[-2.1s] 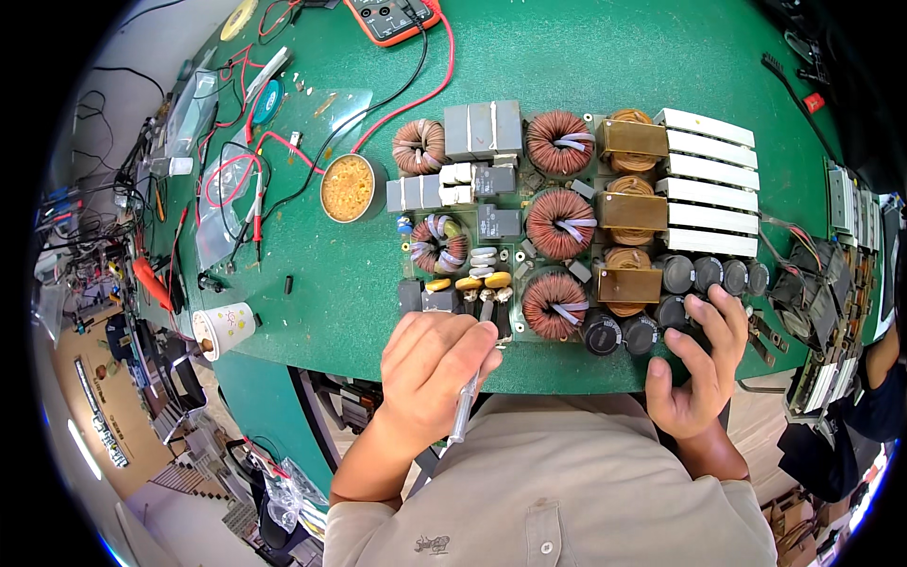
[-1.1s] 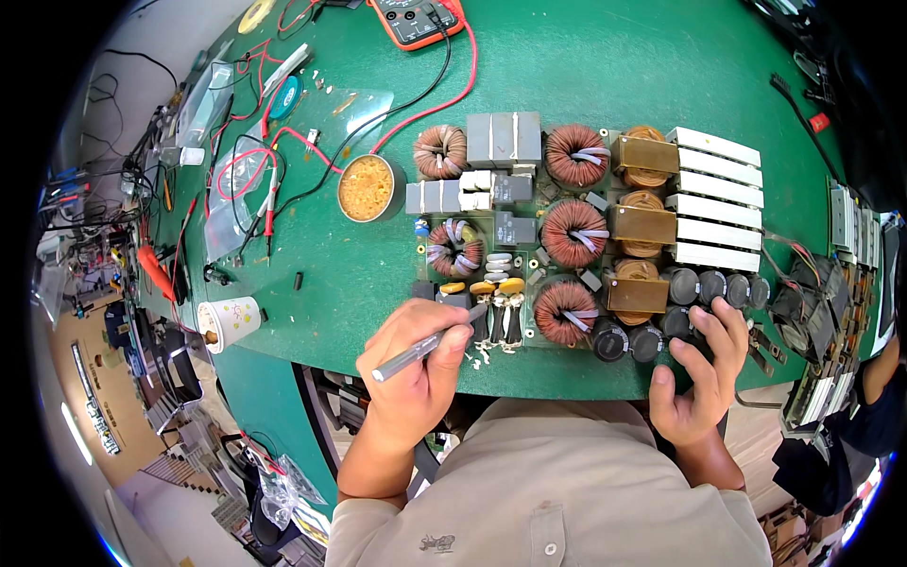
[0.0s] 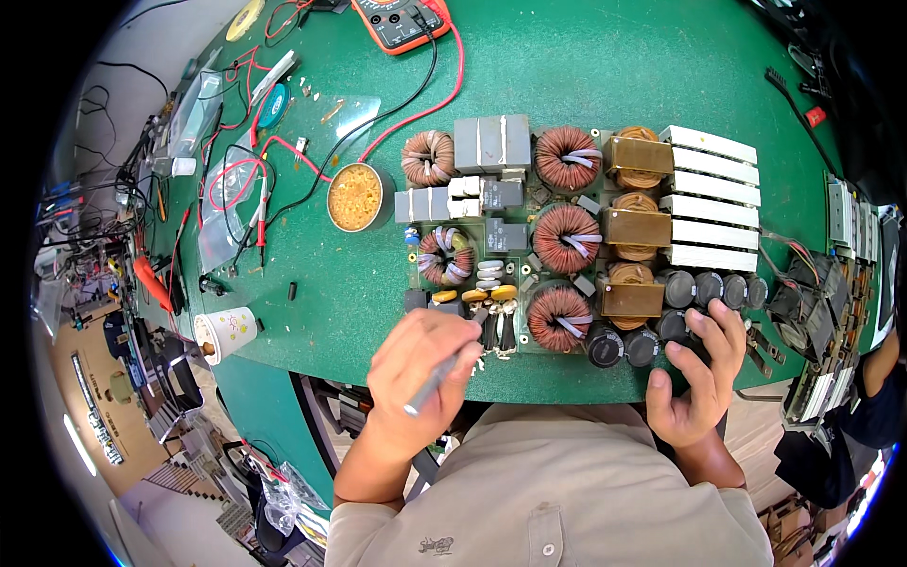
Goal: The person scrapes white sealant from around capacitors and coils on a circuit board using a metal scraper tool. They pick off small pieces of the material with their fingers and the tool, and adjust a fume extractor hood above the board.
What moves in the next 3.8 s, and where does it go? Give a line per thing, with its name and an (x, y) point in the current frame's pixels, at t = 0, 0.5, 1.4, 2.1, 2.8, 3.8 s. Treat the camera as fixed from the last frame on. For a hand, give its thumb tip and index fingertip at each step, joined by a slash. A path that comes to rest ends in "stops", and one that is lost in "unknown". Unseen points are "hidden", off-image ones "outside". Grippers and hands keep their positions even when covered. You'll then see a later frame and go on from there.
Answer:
metal scraper tool: (441, 371) (434, 383) (458, 386) (442, 349) (439, 370) (448, 350)

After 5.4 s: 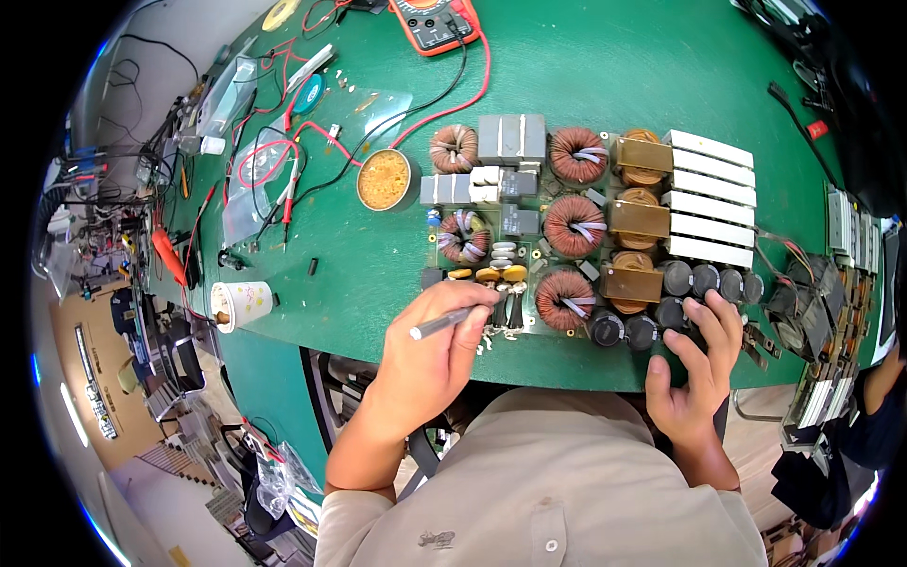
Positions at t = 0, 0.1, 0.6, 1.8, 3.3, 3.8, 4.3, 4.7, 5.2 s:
metal scraper tool: (451, 319) (460, 330) (456, 323) (520, 303) (581, 343) (569, 346) (568, 321) (577, 323) (577, 311)
left hand: (484, 308)/(489, 297) (491, 317)/(495, 303) (492, 315)/(491, 297) (512, 309)/(525, 277) (448, 309)/(441, 294) stops

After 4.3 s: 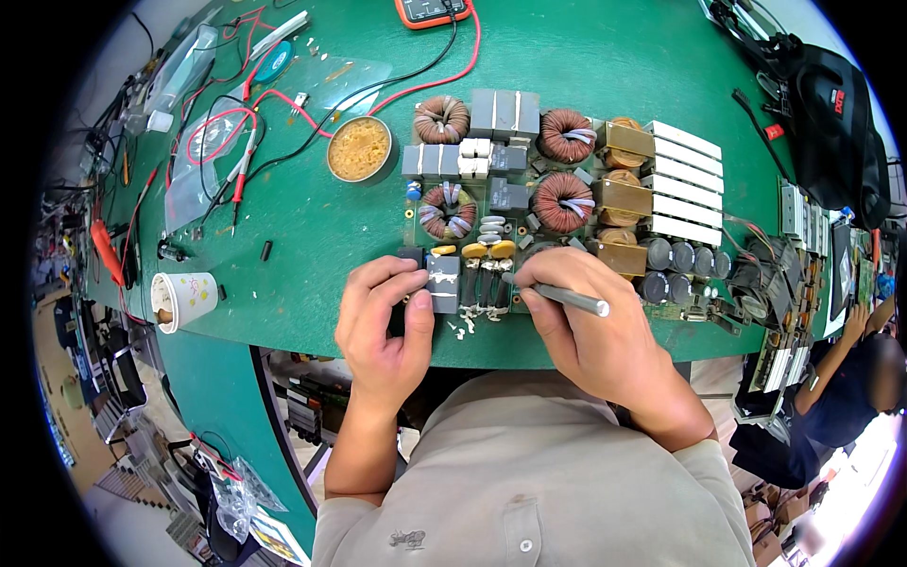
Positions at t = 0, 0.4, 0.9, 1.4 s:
metal scraper tool: (561, 295) (572, 296) (571, 285) (504, 325)
right hand: (527, 298)/(524, 276) (531, 295)/(530, 270) (528, 290)/(531, 265) (504, 314)/(495, 284)

